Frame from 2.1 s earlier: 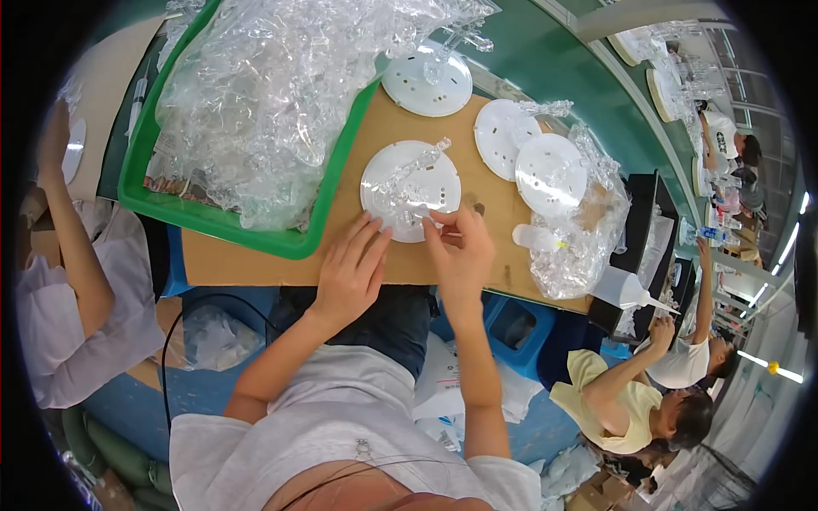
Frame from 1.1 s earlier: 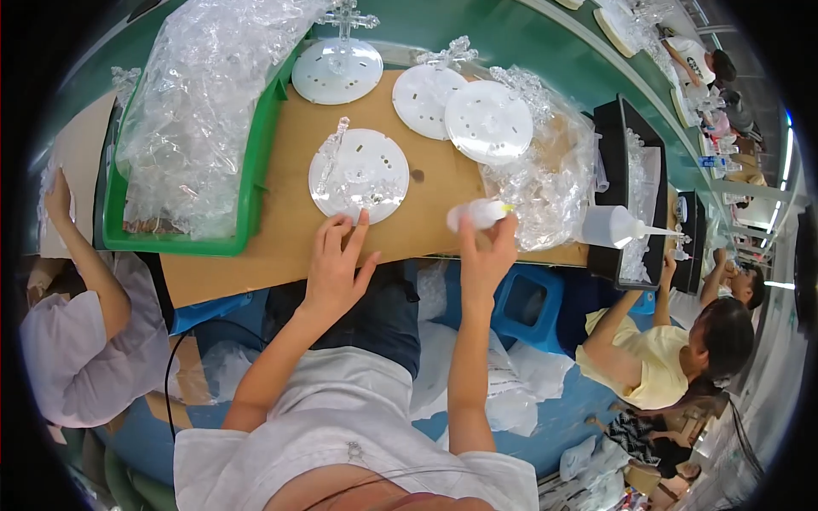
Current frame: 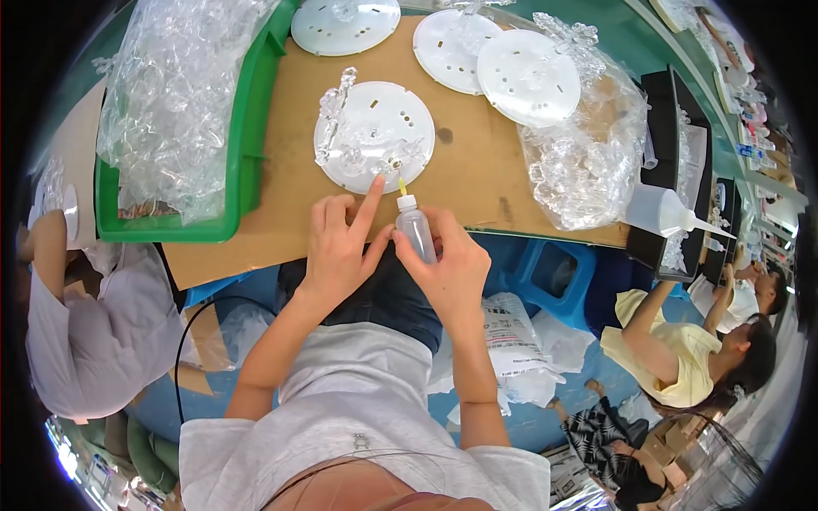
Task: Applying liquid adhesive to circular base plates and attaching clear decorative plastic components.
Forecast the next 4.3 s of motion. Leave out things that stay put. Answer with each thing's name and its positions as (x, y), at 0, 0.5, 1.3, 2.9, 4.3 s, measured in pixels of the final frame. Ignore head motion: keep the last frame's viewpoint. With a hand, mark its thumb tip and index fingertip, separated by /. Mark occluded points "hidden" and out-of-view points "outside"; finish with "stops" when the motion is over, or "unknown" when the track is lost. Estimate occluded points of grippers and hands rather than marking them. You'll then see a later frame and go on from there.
white round base plate with clear cross: (374, 137) (375, 137) (392, 137) (407, 135) outside
small glue bottle with yellow tip: (414, 231) (409, 239) (418, 234) (522, 172) (521, 162)
small clear plastic ornament: (400, 155) (404, 153) (425, 141) (441, 122) hidden
left hand: (384, 229)/(381, 179) (383, 228)/(383, 180) (376, 237)/(380, 199) (346, 207)/(348, 174) (338, 204)/(340, 179)
right hand: (402, 233)/(424, 212) (397, 241)/(420, 224) (403, 242)/(425, 220) (497, 184)/(545, 167) outside

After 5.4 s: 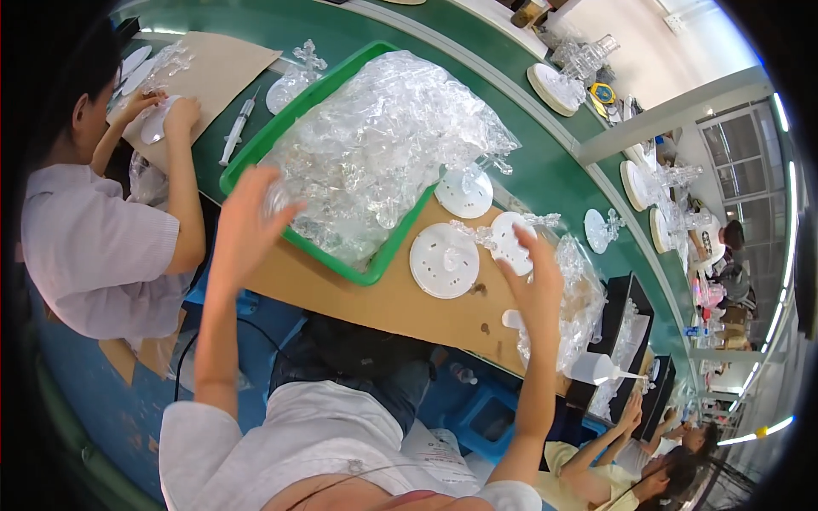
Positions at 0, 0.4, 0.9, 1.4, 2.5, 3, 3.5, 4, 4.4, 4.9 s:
white round base plate with clear cross: (445, 259) (445, 259) (447, 258) (455, 291) (465, 297) (468, 301) (458, 291) (445, 260) stops
clear plastic figurine: (272, 198) (437, 309) (454, 300) (460, 303) (469, 332) (476, 335) (467, 317) (427, 252) stops
small clear plastic ornament: hidden hidden hidden hidden hidden hidden hidden hidden (552, 305) (441, 343)
left hand: (308, 216)/(296, 187) (437, 315)/(447, 290) (427, 264)/(422, 232) (443, 301)/(445, 280) (450, 336)/(456, 296) (451, 333)/(462, 299) (442, 313)/(450, 295) (408, 299)/(387, 306) (393, 311)/(379, 313) (442, 350)/(455, 319)
right hand: (490, 269)/(505, 235) (430, 322)/(444, 288) (454, 307)/(471, 288) (459, 322)/(465, 305) (466, 345)/(488, 326) (463, 344)/(493, 330) (456, 320)/(481, 310) (422, 261)/(440, 244) (569, 300)/(572, 298) (475, 337)/(472, 323)

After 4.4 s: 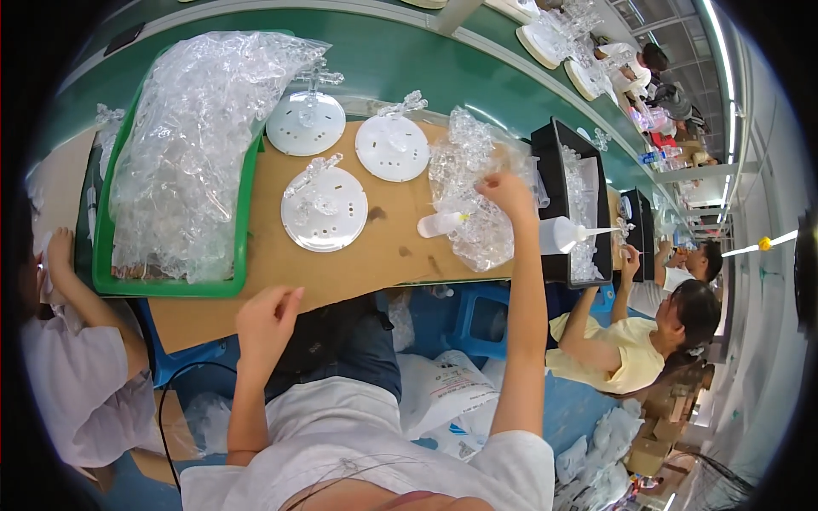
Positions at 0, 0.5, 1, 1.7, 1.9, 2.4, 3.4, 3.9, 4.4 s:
small glue bottle with yellow tip: (440, 224) (440, 224) (440, 224) (440, 224) (440, 224) (405, 270) (353, 291) (350, 296) (376, 296)
white round base plate with clear cross: (325, 208) (325, 208) (325, 208) (325, 207) (320, 207) (333, 214) (333, 213) (334, 213) (356, 225)
clear plastic figurine: (304, 204) (304, 204) (304, 204) (304, 204) (304, 204) (304, 204) (304, 204) (304, 204) (348, 242)
small clear plastic ornament: (482, 187) (380, 285) (358, 245) (353, 232) (344, 229) (344, 229) (344, 229) (344, 229) (376, 231)
left hand: (295, 292)/(287, 300) (355, 308)/(349, 270) (326, 280)/(304, 236) (319, 272)/(318, 237) (319, 272)/(316, 237) (336, 279)/(337, 245) (333, 281)/(341, 245) (330, 280)/(340, 244) (346, 300)/(359, 272)
right hand: (489, 176)/(494, 173) (386, 274)/(377, 260) (347, 248)/(349, 229) (333, 233)/(346, 223) (383, 236)/(411, 222) (393, 275)/(414, 255) (342, 294)/(360, 281) (340, 302)/(357, 286) (366, 301)/(381, 283)

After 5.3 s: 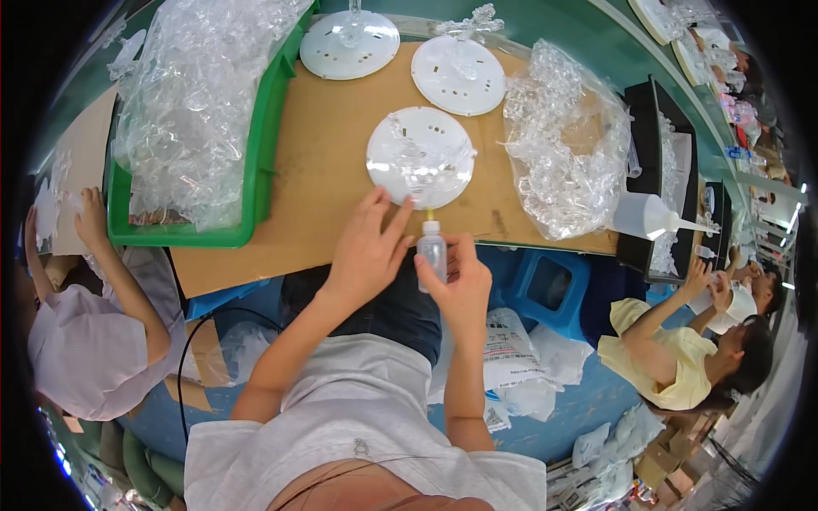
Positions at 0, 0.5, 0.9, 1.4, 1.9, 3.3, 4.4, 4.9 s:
small glue bottle with yellow tip: (431, 254) (434, 251) (442, 254) (447, 256) (497, 216) (510, 186) stops
white round base plate with clear cross: (419, 157) (433, 156) (433, 156) (438, 158) (438, 158) (532, 17) hidden (634, 71)
clear plastic figurine: (415, 179) (436, 178) (436, 177) (442, 178) (442, 178) hidden hidden hidden
small clear plastic ornament: (447, 158) (463, 150) (462, 149) (467, 151) (467, 151) hidden hidden hidden
left hand: (402, 238)/(408, 202) (396, 246)/(412, 217) (396, 243)/(410, 217) (413, 198)/(428, 172) (364, 194)/(382, 172) (155, 255)/(153, 237) (223, 138)/(217, 100) (186, 162)/(181, 142)
right hand: (419, 259)/(440, 244) (422, 257)/(441, 241) (432, 258)/(452, 242) (436, 262)/(456, 244) (478, 223)/(513, 206) (558, 20)/outside outside outside

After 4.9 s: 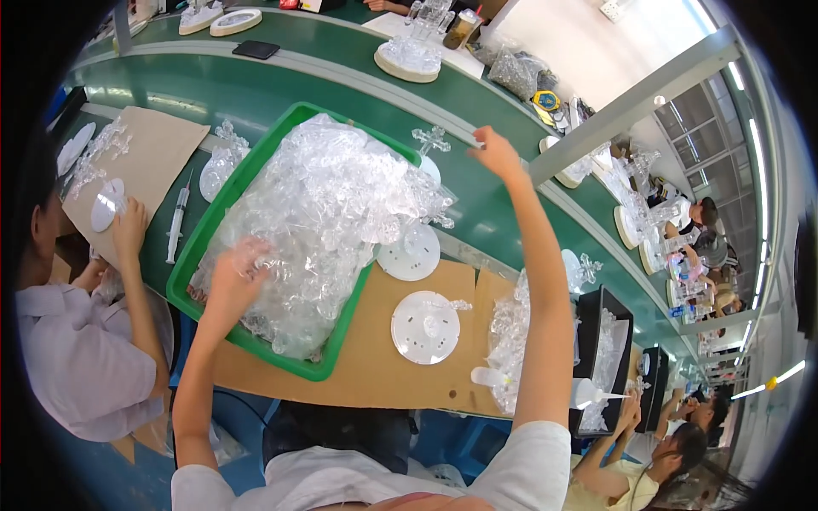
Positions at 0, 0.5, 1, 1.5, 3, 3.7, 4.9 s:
white round base plate with clear cross: (426, 327) (426, 327) (426, 327) (427, 326) (428, 365) (431, 371) (406, 342)
white round base plate with clear cross: (426, 171) (501, 204) (480, 297) stops
clear plastic figurine: (259, 262) (207, 304) (388, 368) (440, 369) (449, 392) (451, 396) (386, 341)
left hand: (262, 274)/(265, 255) (211, 317)/(211, 296) (366, 389)/(373, 370) (404, 324)/(392, 299) (411, 405)/(415, 377) (413, 407)/(418, 380) (365, 402)/(371, 389)
right hand: (466, 148)/(469, 141) (536, 192)/(544, 190) (519, 276)/(524, 250) (435, 373)/(445, 364) (431, 399)/(450, 384) (430, 405)/(453, 389) (543, 341)/(546, 334)

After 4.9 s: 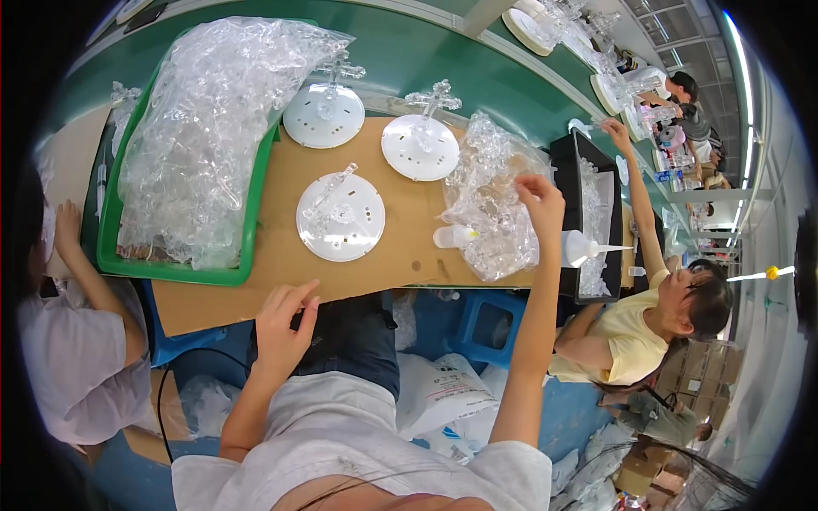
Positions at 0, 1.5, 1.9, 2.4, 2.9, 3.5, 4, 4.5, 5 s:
small glue bottle with yellow tip: (454, 236) (454, 236) (437, 268) (387, 285) (374, 295) (374, 298) (374, 298) (381, 303) (371, 295)
white round base plate with clear cross: (340, 216) (347, 218) (350, 218) (351, 217) (351, 217) (350, 218) (351, 218) (359, 221) (359, 222)
clear plastic figurine: (320, 217) (320, 217) (320, 217) (320, 217) (320, 217) (320, 217) (328, 229) (343, 237) (347, 240)
small clear plastic ornament: (521, 187) (362, 235) (362, 235) (362, 235) (362, 235) (362, 235) (366, 233) (377, 229) (382, 229)
left hand: (313, 299)/(314, 283) (340, 291)/(342, 262) (348, 283)/(353, 244) (345, 283)/(353, 245) (345, 284)/(352, 244) (344, 284)/(353, 245) (330, 283)/(331, 247) (334, 287)/(339, 255) (328, 281)/(336, 247)
right hand: (513, 190)/(514, 182) (447, 252)/(471, 247) (421, 275)/(443, 261) (374, 294)/(392, 282) (362, 303)/(381, 293) (361, 309)/(377, 296) (362, 308)/(378, 298) (369, 314)/(384, 299) (360, 306)/(377, 295)

